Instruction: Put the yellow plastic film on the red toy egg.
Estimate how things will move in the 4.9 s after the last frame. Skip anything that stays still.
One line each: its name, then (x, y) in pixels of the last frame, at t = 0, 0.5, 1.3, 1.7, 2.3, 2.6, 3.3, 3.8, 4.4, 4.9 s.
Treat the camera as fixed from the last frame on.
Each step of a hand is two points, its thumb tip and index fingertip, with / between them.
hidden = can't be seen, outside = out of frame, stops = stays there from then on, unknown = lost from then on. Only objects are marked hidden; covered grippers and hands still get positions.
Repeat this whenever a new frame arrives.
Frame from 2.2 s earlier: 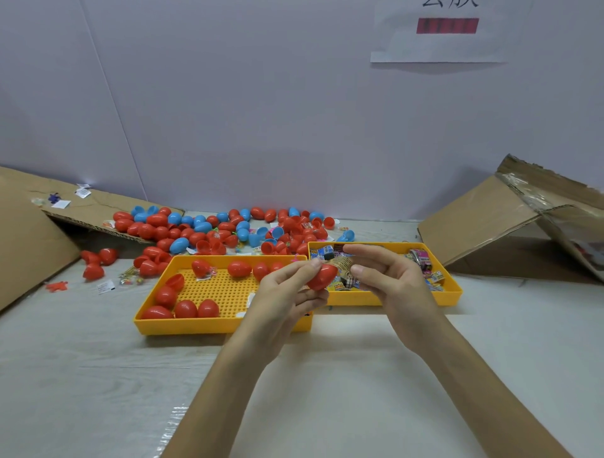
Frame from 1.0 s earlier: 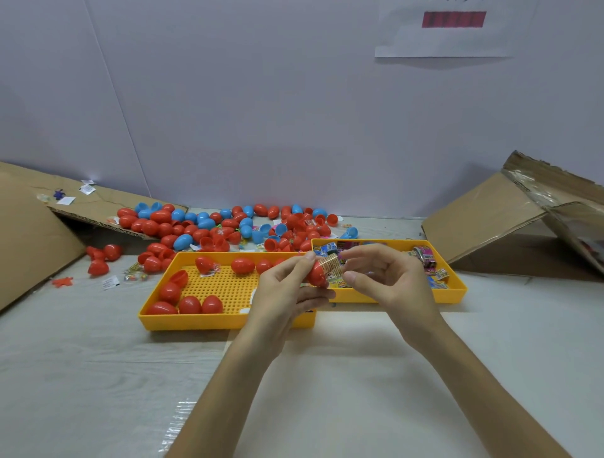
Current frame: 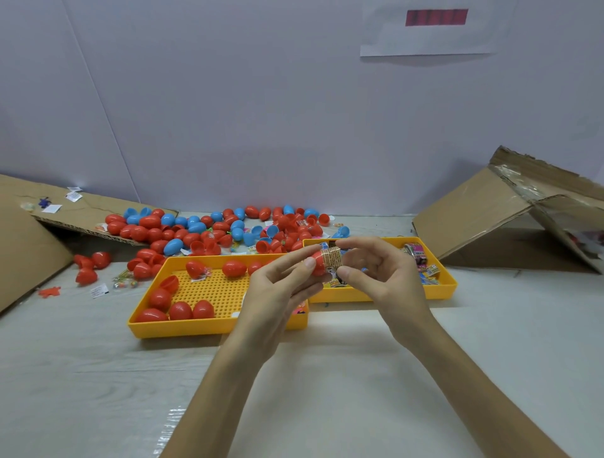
yellow plastic film sleeve: (331, 258) (332, 260) (335, 265) (332, 262) (325, 254) (325, 249) (331, 247) (324, 246) (324, 251) (320, 252)
left hand: (314, 259)/(320, 244) (313, 258)/(315, 244) (323, 260)/(327, 241) (324, 263)/(328, 250) (313, 255)/(321, 253) (317, 255)/(320, 241) (330, 266)/(322, 242) (323, 260)/(316, 243) (325, 259)/(336, 251) (315, 250)/(339, 246)
right hand: (337, 268)/(336, 242) (336, 268)/(337, 242) (339, 268)/(337, 242) (339, 269)/(338, 242) (328, 267)/(339, 249) (321, 274)/(336, 253) (334, 271)/(343, 250) (330, 268)/(339, 242) (337, 272)/(340, 252) (325, 275)/(330, 242)

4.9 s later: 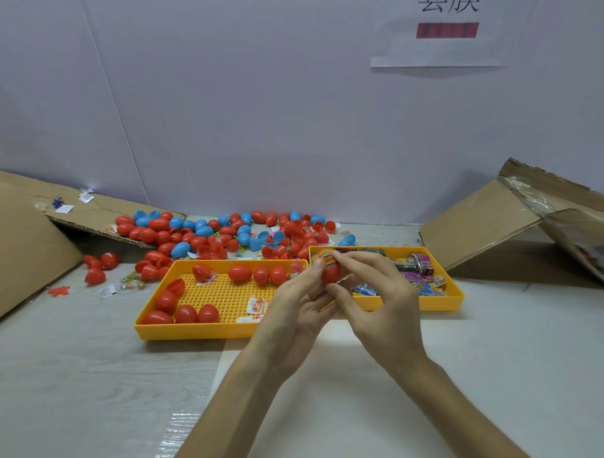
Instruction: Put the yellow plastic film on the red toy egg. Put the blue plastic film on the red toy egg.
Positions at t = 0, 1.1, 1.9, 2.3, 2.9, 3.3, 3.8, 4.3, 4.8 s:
yellow plastic film sleeve: (327, 260) (329, 259) (325, 269) (329, 275) (335, 261) (332, 262) (332, 261) (331, 268) (334, 268)
left hand: (322, 258)/(346, 255) (323, 257)/(353, 259) (314, 265)/(345, 260) (314, 257)/(344, 273) (335, 268)/(325, 270) (329, 268)/(327, 258) (324, 269)/(324, 267) (324, 273)/(326, 271) (344, 276)/(337, 246)
right hand: (331, 283)/(337, 250) (335, 283)/(342, 253) (344, 269)/(340, 245) (342, 266)/(337, 255) (353, 261)/(347, 250) (342, 270)/(346, 257) (347, 267)/(347, 254) (348, 269)/(345, 263) (352, 261)/(349, 261)

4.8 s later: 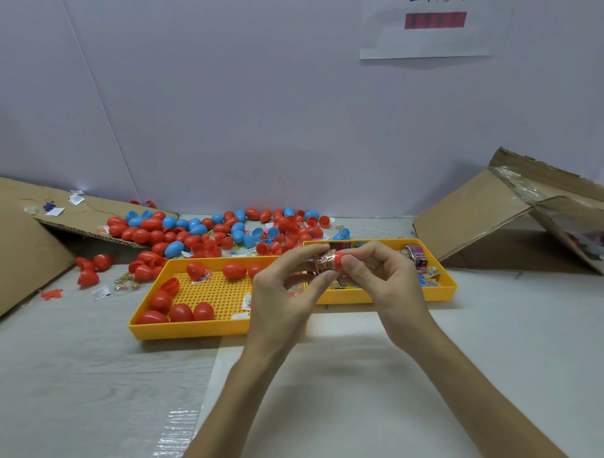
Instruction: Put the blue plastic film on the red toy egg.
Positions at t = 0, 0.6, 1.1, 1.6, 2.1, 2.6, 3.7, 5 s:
red toy egg: (332, 262) (330, 265) (338, 261) (329, 265) (369, 237) hidden hidden hidden
yellow plastic film sleeve: (327, 262) (327, 265) (336, 264) (326, 265) (373, 240) hidden hidden hidden
red toy egg: (255, 271) (255, 271) (255, 271) (255, 271) (255, 271) (255, 271) hidden (316, 283)
blue plastic film sleeve: hidden hidden hidden hidden hidden hidden (381, 258) (342, 281)
left hand: (337, 270)/(328, 239) (336, 273)/(335, 244) (325, 257)/(328, 245) (316, 265)/(324, 244) (280, 280)/(276, 264) (233, 298)/(238, 274) (283, 282)/(279, 266) (337, 285)/(337, 273)
right hand: (344, 254)/(342, 254) (347, 256)/(332, 254) (351, 250)/(333, 245) (341, 260)/(329, 247) (379, 240)/(369, 240) (411, 256)/(402, 252) (381, 259)/(382, 243) (347, 283)/(333, 259)

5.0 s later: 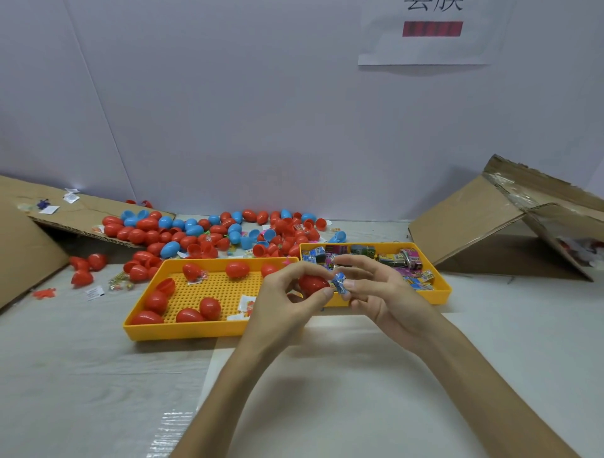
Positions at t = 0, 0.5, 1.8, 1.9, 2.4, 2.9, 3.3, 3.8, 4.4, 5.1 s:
red toy egg: (312, 285) (313, 288) (314, 296) (315, 298) (314, 293) (315, 299) (309, 301) (304, 299) (313, 271) (320, 276)
blue plastic film sleeve: (339, 283) (339, 285) (344, 286) (345, 286) (335, 282) (333, 296) (330, 305) (330, 314) (347, 275) (336, 266)
left hand: (333, 287)/(334, 276) (336, 289)/(335, 282) (342, 291)/(341, 300) (342, 293)/(342, 303) (331, 284)/(333, 295) (326, 286)/(330, 301) (329, 287)/(331, 303) (334, 290)/(328, 304) (306, 267)/(320, 253) (317, 267)/(328, 254)
right hand: (343, 286)/(330, 261) (344, 289)/(331, 261) (348, 274)/(348, 255) (347, 274)/(350, 256) (342, 281)/(342, 258) (339, 298)/(324, 271) (334, 307)/(320, 281) (328, 303)/(323, 303) (353, 271)/(354, 273) (347, 270)/(339, 266)

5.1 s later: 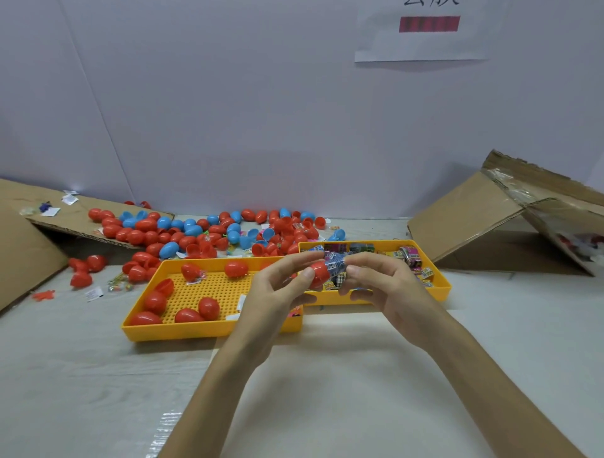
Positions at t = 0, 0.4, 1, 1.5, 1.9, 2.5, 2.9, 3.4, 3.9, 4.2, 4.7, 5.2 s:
blue plastic film sleeve: (334, 264) (336, 265) (332, 267) (330, 269) (332, 270) (334, 271) (335, 271) (334, 267) (333, 266) (328, 262) (320, 258) (318, 259)
left hand: (314, 266)/(326, 252) (315, 268)/(329, 259) (314, 267)/(327, 258) (313, 268)/(322, 258) (318, 267)/(326, 260) (326, 270)/(330, 257) (325, 269)/(328, 259) (323, 269)/(325, 260) (328, 271)/(325, 261) (323, 268)/(318, 261) (321, 265)/(313, 264) (311, 264)/(311, 264)
right hand: (345, 268)/(337, 264) (344, 264)/(337, 261) (337, 269)/(337, 270) (338, 273)/(333, 272) (339, 277)/(331, 274) (342, 274)/(333, 273) (343, 275)/(333, 274) (339, 275)/(333, 272) (331, 273)/(340, 267) (329, 267)/(342, 271) (318, 285)/(326, 261) (323, 280)/(327, 256)

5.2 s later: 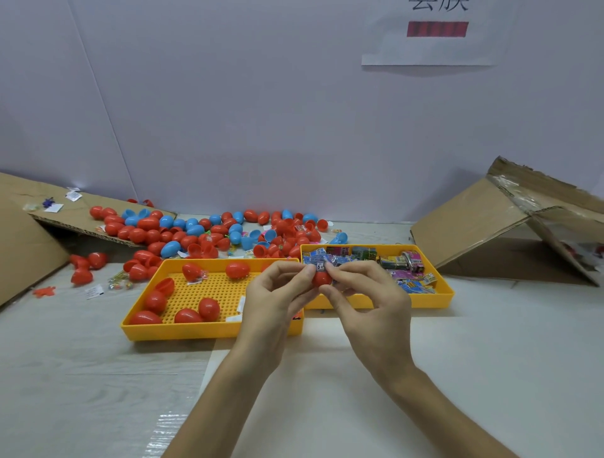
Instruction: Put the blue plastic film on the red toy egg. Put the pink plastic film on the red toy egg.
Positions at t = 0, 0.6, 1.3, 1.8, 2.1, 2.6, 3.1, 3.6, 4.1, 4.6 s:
left hand: (313, 268)/(313, 267) (312, 265)/(315, 260) (312, 265)/(317, 260) (321, 270)/(318, 263) (321, 273)/(319, 265) (316, 266)/(321, 260) (319, 268)/(319, 261) (319, 268)/(328, 259) (317, 264)/(333, 256) (322, 266)/(338, 260)

